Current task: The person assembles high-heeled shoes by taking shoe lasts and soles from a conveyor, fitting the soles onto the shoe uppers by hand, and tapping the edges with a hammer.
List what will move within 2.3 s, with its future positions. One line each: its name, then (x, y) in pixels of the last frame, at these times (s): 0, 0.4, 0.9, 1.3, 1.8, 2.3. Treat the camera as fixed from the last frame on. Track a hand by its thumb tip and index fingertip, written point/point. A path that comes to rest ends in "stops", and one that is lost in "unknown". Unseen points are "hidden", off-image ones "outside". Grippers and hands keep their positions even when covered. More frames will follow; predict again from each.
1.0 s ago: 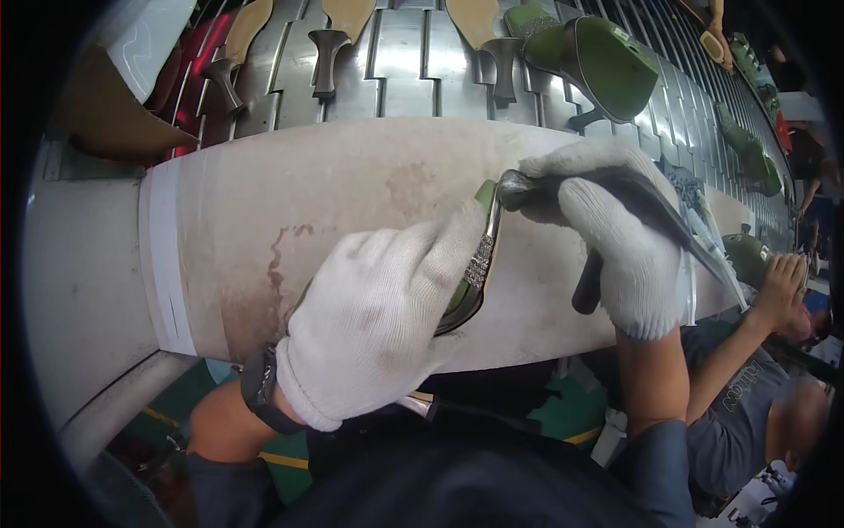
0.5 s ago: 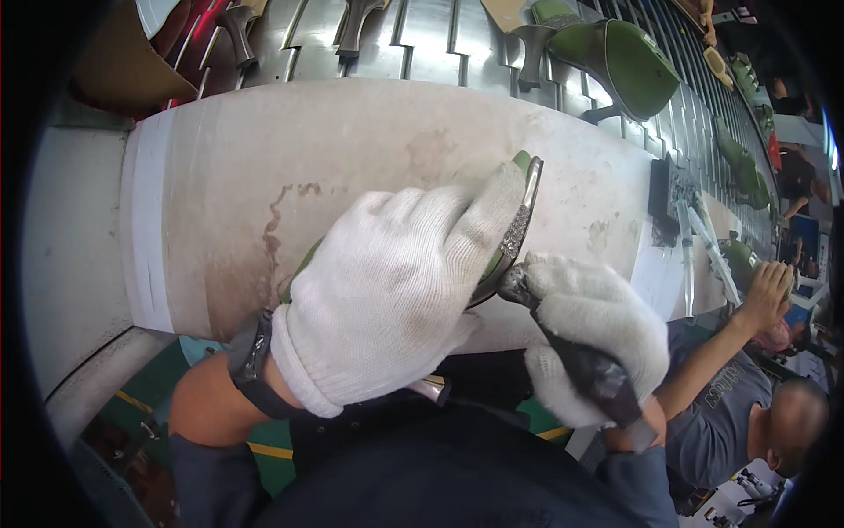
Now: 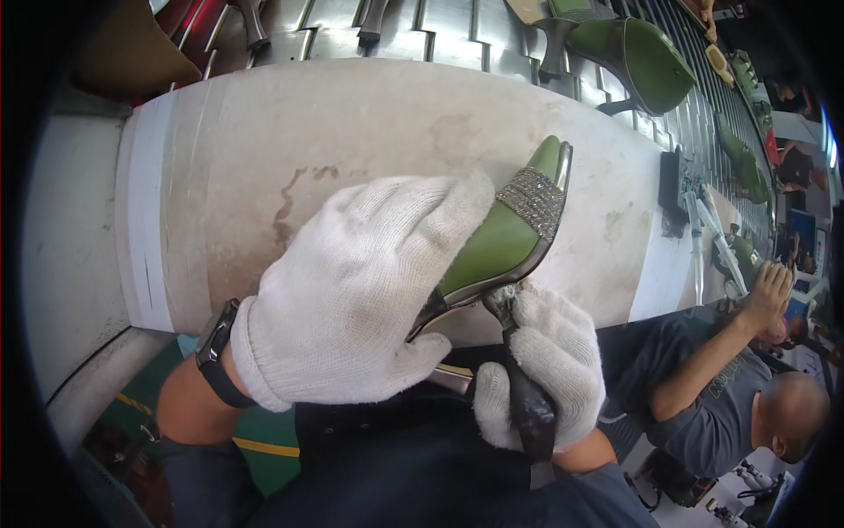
green high-heeled shoe on a last: (485, 253) (492, 258) (458, 251) (479, 229) (514, 415) (551, 403)
dark metal hammer tool: (527, 385) (500, 398) (548, 382) (644, 208) (611, 242) (724, 494)
left hand: (425, 315)/(499, 177) (432, 322)/(493, 189) (436, 309)/(487, 155) (494, 255)/(488, 139) (561, 386)/(691, 295) (582, 367)/(697, 332)
right hand: (488, 359)/(510, 339) (460, 383)/(468, 364) (490, 360)/(520, 324) (601, 174)/(581, 145) (594, 233)/(573, 204) outside/(726, 433)

